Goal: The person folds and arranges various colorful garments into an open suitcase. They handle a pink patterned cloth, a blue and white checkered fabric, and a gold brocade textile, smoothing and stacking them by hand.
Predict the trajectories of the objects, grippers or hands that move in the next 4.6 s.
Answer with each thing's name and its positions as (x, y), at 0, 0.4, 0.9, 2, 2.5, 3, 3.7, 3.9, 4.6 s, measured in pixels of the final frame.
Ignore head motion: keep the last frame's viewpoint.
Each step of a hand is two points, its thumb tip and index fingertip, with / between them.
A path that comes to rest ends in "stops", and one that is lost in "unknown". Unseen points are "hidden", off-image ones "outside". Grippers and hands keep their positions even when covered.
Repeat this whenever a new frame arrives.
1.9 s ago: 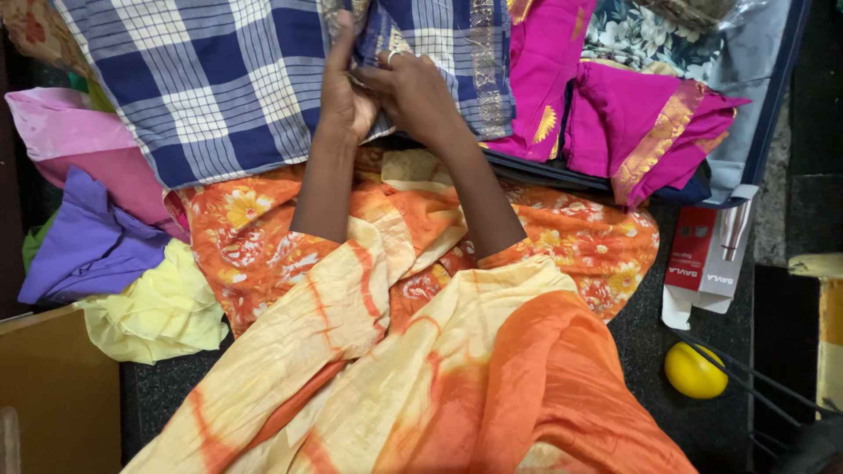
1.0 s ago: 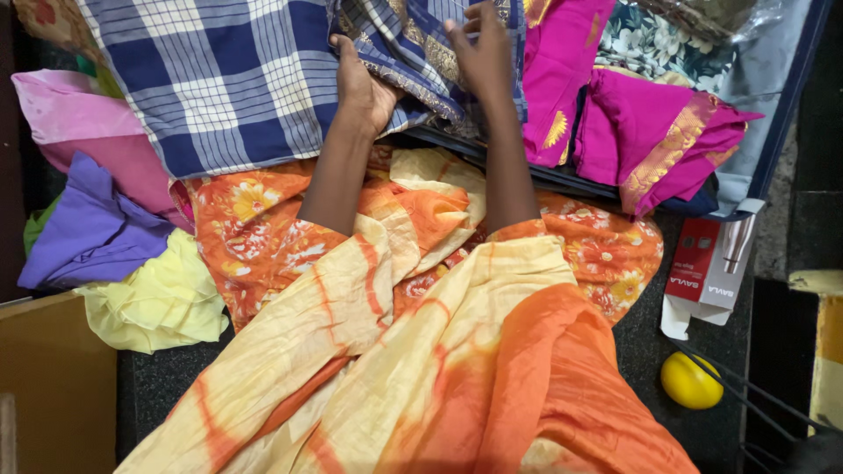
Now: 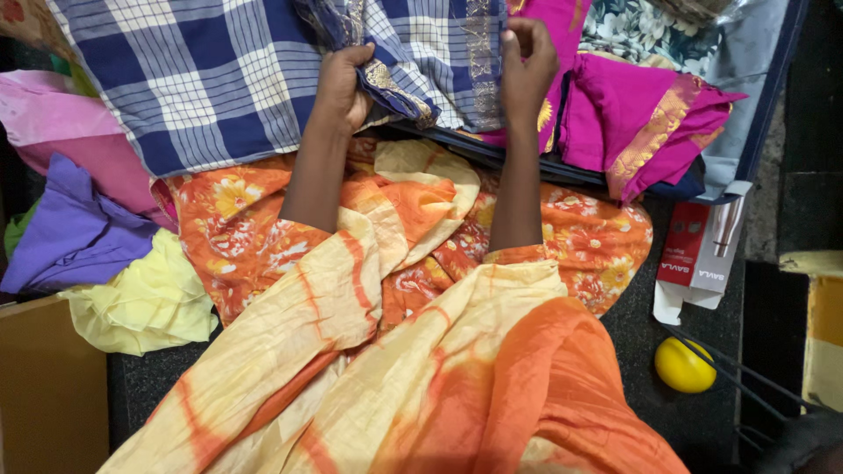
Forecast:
blue and white checkered cloth: (283, 66) (280, 67) (280, 61) (282, 51) (280, 36) stops
left hand: (368, 45)/(375, 40) (359, 41)/(371, 39) (344, 0)/(347, 11) (409, 63)/(395, 23) (399, 40)/(393, 28) (405, 42)/(399, 34) stops
right hand: (499, 31)/(500, 31) (473, 76)/(492, 82) (496, 59)/(499, 67) (459, 84)/(466, 79) (489, 57)/(491, 66) (494, 53)/(502, 39) (469, 93)/(478, 86) (497, 63)/(520, 69) (494, 102)/(487, 95)

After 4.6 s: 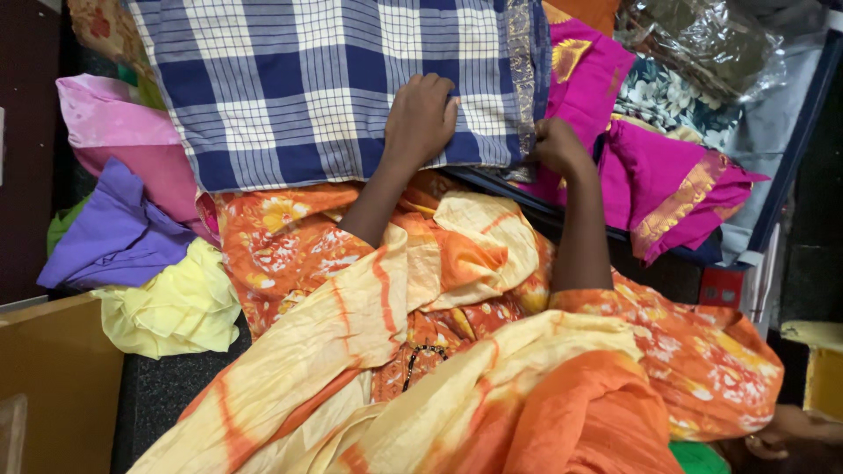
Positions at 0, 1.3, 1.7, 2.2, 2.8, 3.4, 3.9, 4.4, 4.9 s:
left hand: (455, 101)/(450, 90) (460, 117)/(450, 95) (457, 118)/(448, 94) (507, 173)/(503, 129) (494, 129)/(491, 100) (320, 39)/(306, 2) (282, 31)/(283, 1) (259, 34)/outside (414, 14)/outside
right hand: (530, 155)/(524, 148) (493, 131)/(539, 119) (521, 129)/(529, 117) (542, 131)/(550, 119) (535, 114)/(580, 69) (310, 43)/outside (371, 36)/outside (484, 4)/outside outside

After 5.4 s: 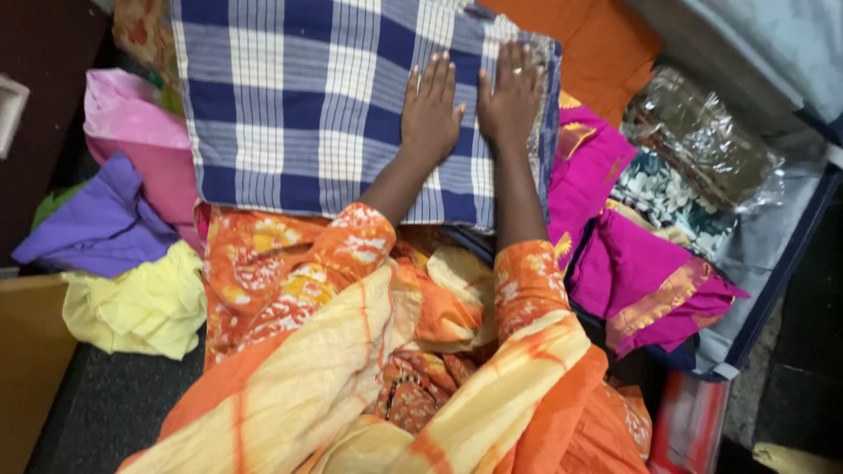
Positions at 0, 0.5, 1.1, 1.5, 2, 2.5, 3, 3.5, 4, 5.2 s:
blue and white checkered cloth: (362, 108) (361, 112) (367, 119) (371, 122) (364, 114) (366, 116) (374, 120) (369, 118) (358, 129) (463, 121)
right hand: (483, 72)/(506, 43) (543, 91)/(563, 83) (449, 112)/(452, 77) (531, 113)/(560, 94) (564, 139)/(585, 121) (563, 140)/(588, 121) (561, 136)/(582, 119) (558, 132)/(577, 121) (421, 145)/(430, 103) (577, 115)/(548, 111)

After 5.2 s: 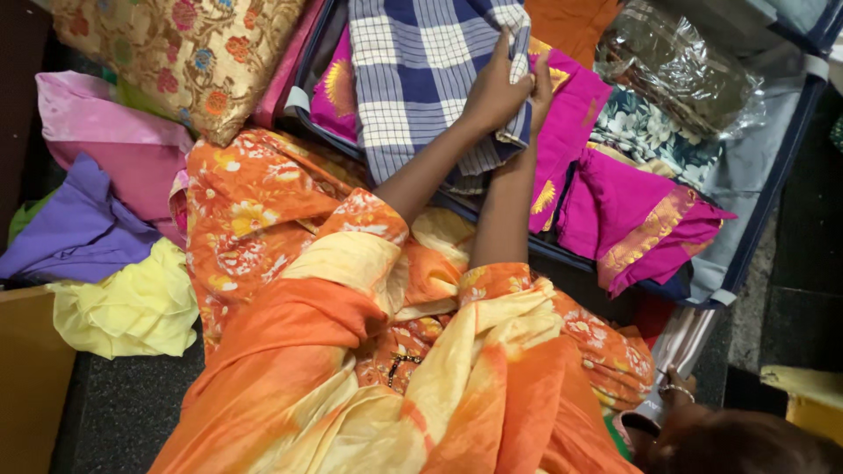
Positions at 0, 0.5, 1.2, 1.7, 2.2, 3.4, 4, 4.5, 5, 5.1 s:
blue and white checkered cloth: (437, 79) (453, 80) (445, 72) (441, 74) (439, 70) (446, 85) (453, 87) (458, 83) (469, 74) (465, 69)
left hand: (532, 76)/(508, 19) (533, 131)/(532, 117) (456, 136)/(439, 68) (452, 170)/(436, 87) (451, 174)/(437, 83) (426, 139)/(406, 81) (413, 106)/(368, 85) (409, 93)/(402, 88) (403, 68)/(408, 76) (406, 54)/(409, 61)
right hand: (551, 60)/(521, 60) (534, 86)/(533, 92) (463, 65)/(473, 43) (420, 47)/(417, 10) (483, 11)/outside (500, 106)/(542, 96) (516, 107)/(546, 102) (422, 116)/(463, 77) (421, 130)/(423, 115) (443, 156)/(441, 130)

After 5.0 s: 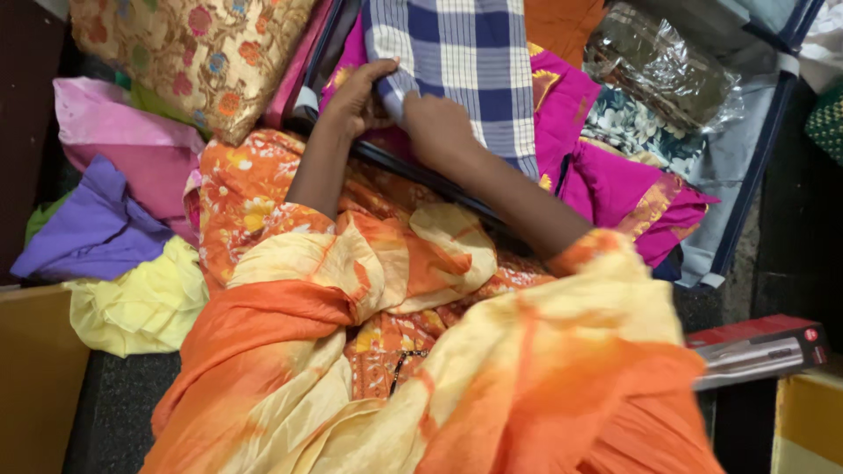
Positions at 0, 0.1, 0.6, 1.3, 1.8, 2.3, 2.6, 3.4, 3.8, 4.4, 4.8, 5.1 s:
blue and white checkered cloth: (454, 66) (451, 61) (654, 65) (760, 62) (737, 78) (736, 78) (718, 79) (744, 94) (737, 96) (720, 94) stops
magenta cloth with gold border: (632, 200) (632, 200) (632, 200) (632, 200) (632, 200) (632, 200) (632, 200) (632, 200) (632, 200) (632, 200) (664, 211) (673, 204)
right hand: (412, 122)/(413, 107) (434, 145)/(430, 121) (727, 144)/(724, 73) (779, 153)/(787, 140) (697, 187)/(694, 166) (692, 93)/(721, 62) (738, 89)/(771, 74) (664, 165)/(721, 100) (649, 165)/(717, 100) (689, 144)/(692, 124) (664, 144)/(672, 147) (685, 147)/(683, 151)

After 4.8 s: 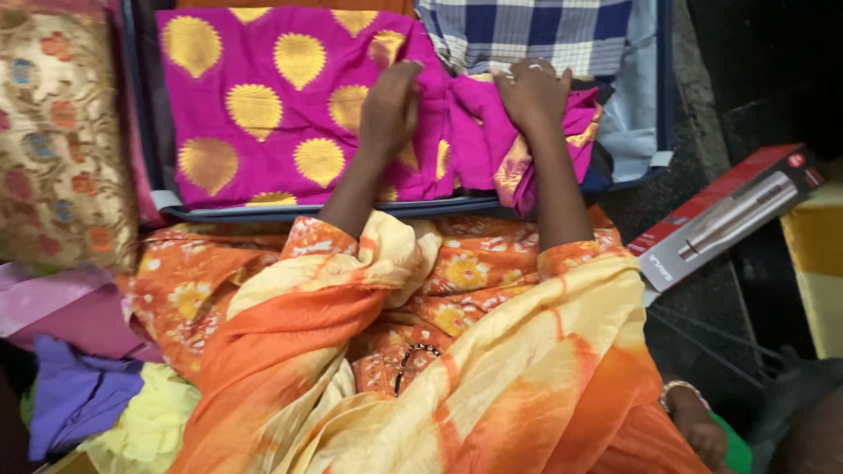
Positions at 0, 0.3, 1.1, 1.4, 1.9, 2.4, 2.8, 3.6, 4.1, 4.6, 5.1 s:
magenta cloth with gold border: (524, 138) (527, 129) (519, 126) (518, 127) (515, 128) (508, 121) (505, 124) (477, 127) stops
left hand: (410, 91)/(412, 69) (381, 104)/(344, 67) (437, 139)/(418, 82) (447, 165)/(447, 118) (311, 118)/(295, 93) (353, 183)/(300, 106) (355, 179)/(303, 103) (327, 164)/(265, 109) (337, 169)/(278, 108) (324, 157)/(284, 114) (315, 154)/(287, 122)
right hand: (498, 70)/(514, 66) (516, 64)/(521, 67) (503, 69)/(508, 70) (508, 74)/(508, 75) (508, 74)/(512, 74) (494, 69)/(502, 67) (496, 70)/(502, 70) (273, 108)/(272, 65) (330, 80)/(347, 49) (333, 84)/(342, 53) (309, 105)/(309, 67)

